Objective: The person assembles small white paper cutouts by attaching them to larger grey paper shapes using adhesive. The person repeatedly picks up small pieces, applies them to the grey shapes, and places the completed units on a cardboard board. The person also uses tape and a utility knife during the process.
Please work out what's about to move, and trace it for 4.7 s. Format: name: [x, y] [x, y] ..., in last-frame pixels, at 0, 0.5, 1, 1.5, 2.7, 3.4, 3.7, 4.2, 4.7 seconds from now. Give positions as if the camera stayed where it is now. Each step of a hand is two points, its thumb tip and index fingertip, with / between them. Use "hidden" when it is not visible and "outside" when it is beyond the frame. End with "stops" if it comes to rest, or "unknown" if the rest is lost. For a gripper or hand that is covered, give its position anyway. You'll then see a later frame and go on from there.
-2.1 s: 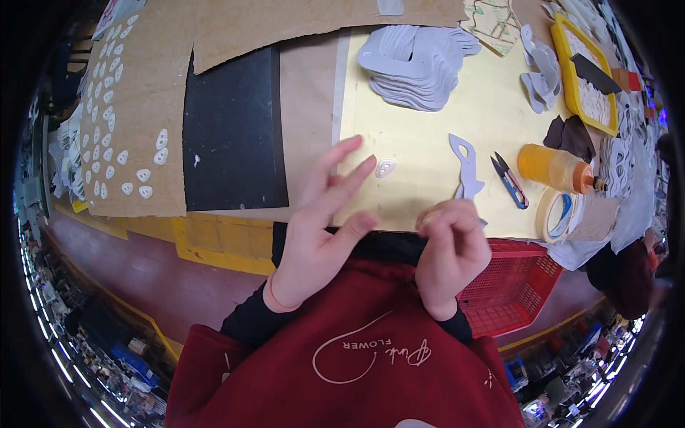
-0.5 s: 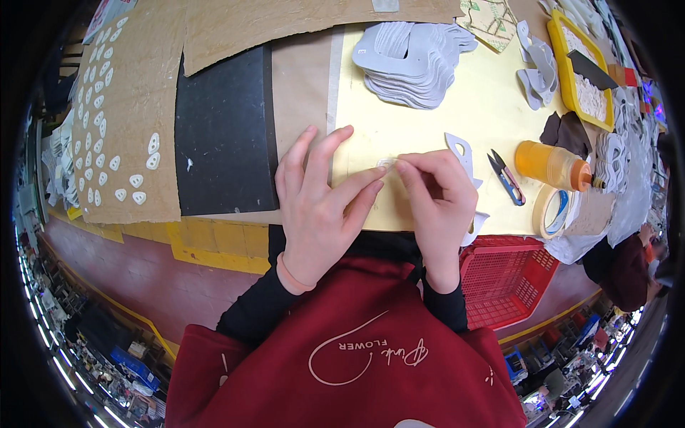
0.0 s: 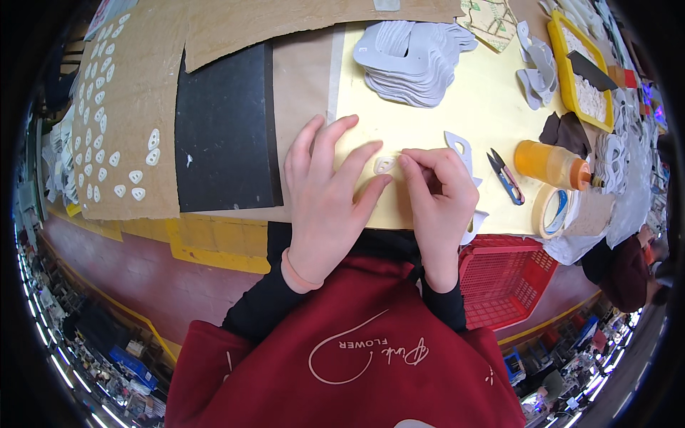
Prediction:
small white paper cutout: [384, 165] [404, 179] [411, 188] [410, 198] [405, 195] [406, 197] [409, 201] [406, 193] [411, 199]
left hand: [377, 176]/[373, 157] [398, 186]/[392, 176] [398, 192]/[406, 184] [402, 201]/[406, 138] [398, 197]/[363, 113] [398, 199]/[369, 138] [396, 195]/[369, 141] [395, 195]/[376, 154] [396, 195]/[365, 164]
right hand: [405, 161]/[409, 154] [423, 188]/[428, 178] [418, 200]/[419, 192] [444, 216]/[449, 201] [420, 202]/[420, 190] [420, 193]/[413, 184] [431, 192]/[419, 184] [416, 200]/[423, 191] [424, 192]/[416, 186]

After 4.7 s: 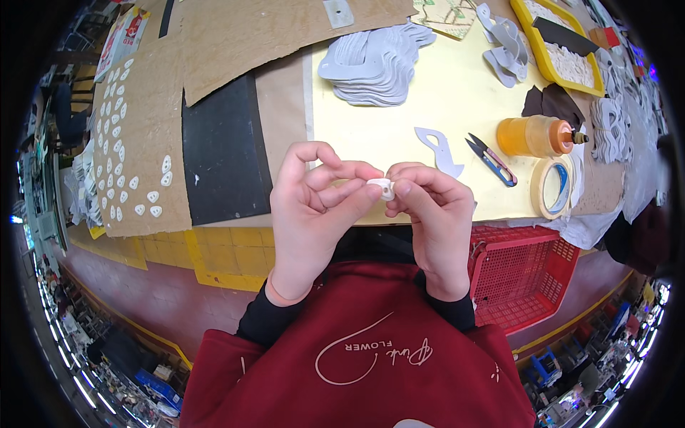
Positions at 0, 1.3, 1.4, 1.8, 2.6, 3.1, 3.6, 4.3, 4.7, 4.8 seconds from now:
small white paper cutout: [382, 188] [357, 165] stops
curved grey paper shape: [443, 157] [443, 157] [443, 157] [443, 157] [443, 157] [399, 208] [365, 175] stops
left hand: [369, 188]/[335, 163] [342, 171]/[340, 163] [340, 171]/[340, 164] [317, 166]/[317, 153] [326, 175]/[329, 162] [359, 219]/[364, 192] [339, 172]/[343, 156] [347, 164]/[344, 157] stops
right hand: [398, 183]/[390, 178] [503, 201]/[510, 204] [500, 203]/[508, 206] [503, 211]/[510, 207] [473, 177]/[484, 157] [403, 218]/[406, 198] [381, 194]/[377, 182] [377, 190]/[378, 179] stops

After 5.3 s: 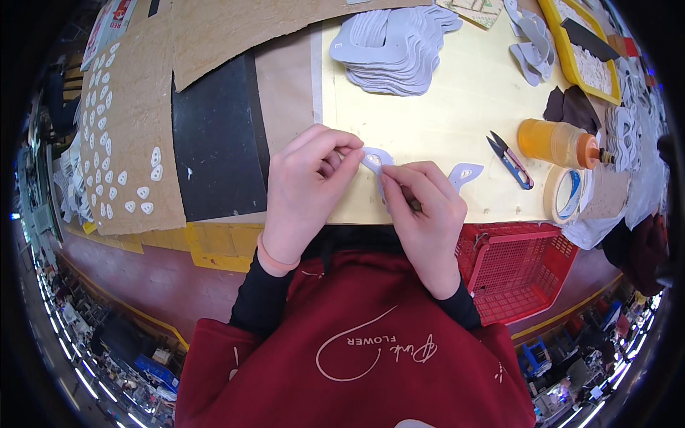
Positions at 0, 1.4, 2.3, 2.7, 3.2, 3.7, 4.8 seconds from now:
left hand: [357, 153]/[355, 146] [356, 159]/[357, 134] [355, 160]/[357, 133] [356, 160]/[358, 132] [356, 161]/[361, 148] [357, 165]/[365, 147] [363, 165]/[367, 148]

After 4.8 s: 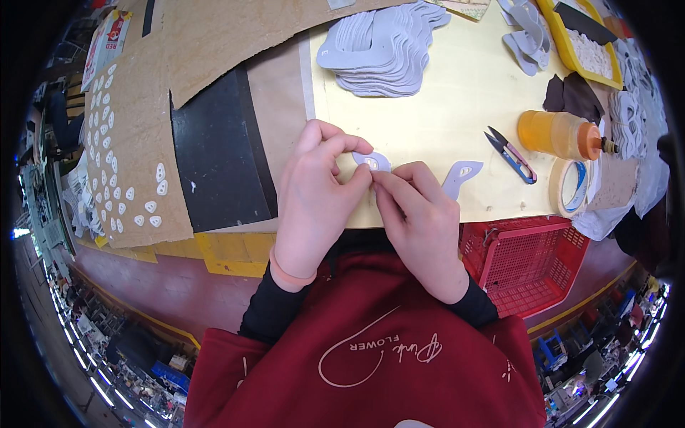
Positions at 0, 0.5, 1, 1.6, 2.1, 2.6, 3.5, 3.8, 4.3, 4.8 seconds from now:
curved grey paper shape: [381, 167] [381, 174] [384, 182] [389, 192] [390, 193] [390, 193] [390, 198] [390, 195] stops
right hand: [379, 187]/[381, 175] [386, 180]/[390, 167] [389, 171]/[391, 154] [389, 162]/[393, 163] [388, 160]/[394, 163] [387, 160]/[395, 159] [387, 169]/[381, 160] [387, 166]/[382, 157] [387, 158]/[389, 152] [380, 150]/[388, 151]

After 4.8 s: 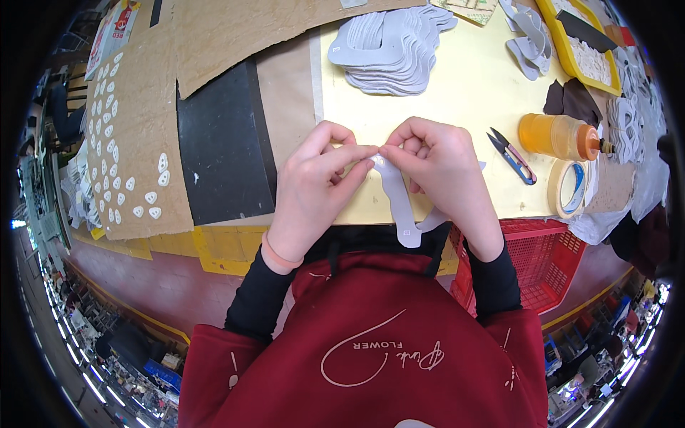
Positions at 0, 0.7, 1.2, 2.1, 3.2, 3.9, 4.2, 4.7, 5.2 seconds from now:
small white paper cutout: [379, 157] [378, 158] hidden hidden [431, 200] [427, 216] [439, 201] [430, 242] [437, 214]
curved grey paper shape: [394, 189] [395, 191] [406, 222] [395, 199] [427, 216] [424, 227] [432, 218] [432, 236] [435, 220]
left hand: [365, 165]/[372, 152] [362, 171]/[366, 158] [361, 165]/[353, 138] [384, 171]/[383, 145] [415, 198]/[416, 195] [419, 210]/[410, 213] [425, 200]/[423, 204] [425, 234]/[412, 231] [427, 233]/[419, 233]
right hand: [385, 147]/[392, 149] [392, 144]/[399, 145] [369, 156]/[372, 150] [395, 180]/[390, 166] [429, 213]/[424, 215] [428, 222]/[425, 227] [435, 214]/[435, 222] [434, 230]/[443, 244] [440, 207]/[440, 224]

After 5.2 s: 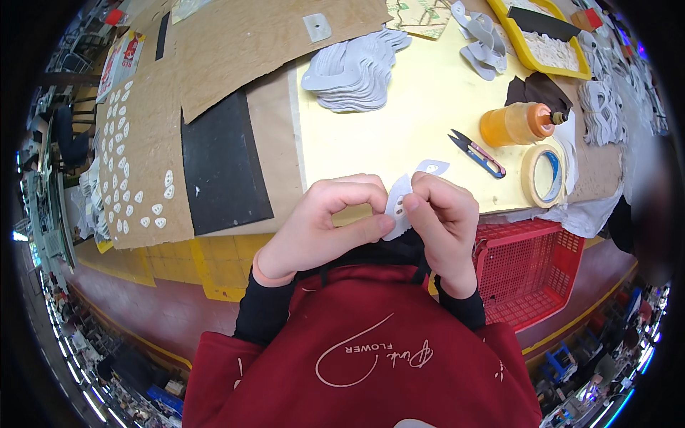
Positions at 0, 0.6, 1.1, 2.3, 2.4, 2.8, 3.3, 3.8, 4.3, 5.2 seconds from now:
small white paper cutout: [399, 207] [398, 214] [400, 215] [394, 193] [394, 193] [395, 195] [392, 189] [386, 192] stops
curved grey paper shape: [398, 212] [397, 210] [398, 212] [393, 205] [393, 204] [394, 201] [392, 194] [386, 194] [383, 204] [386, 200]
left hand: [391, 224]/[385, 226] [383, 226]/[368, 225] [385, 230]/[377, 230] [384, 209]/[378, 211] [383, 208]/[376, 210] [380, 209]/[373, 211] [379, 205]/[369, 207] [372, 209]/[361, 209] [374, 212]/[366, 215] [378, 207]/[371, 212]
right hand: [400, 199]/[404, 216] [397, 207]/[404, 219] [398, 207]/[404, 220] [395, 204]/[396, 196] [394, 205]/[394, 197] [389, 205]/[389, 195] [386, 204]/[386, 190] [381, 204]/[378, 194] [387, 202]/[384, 205] [387, 207]/[388, 194]

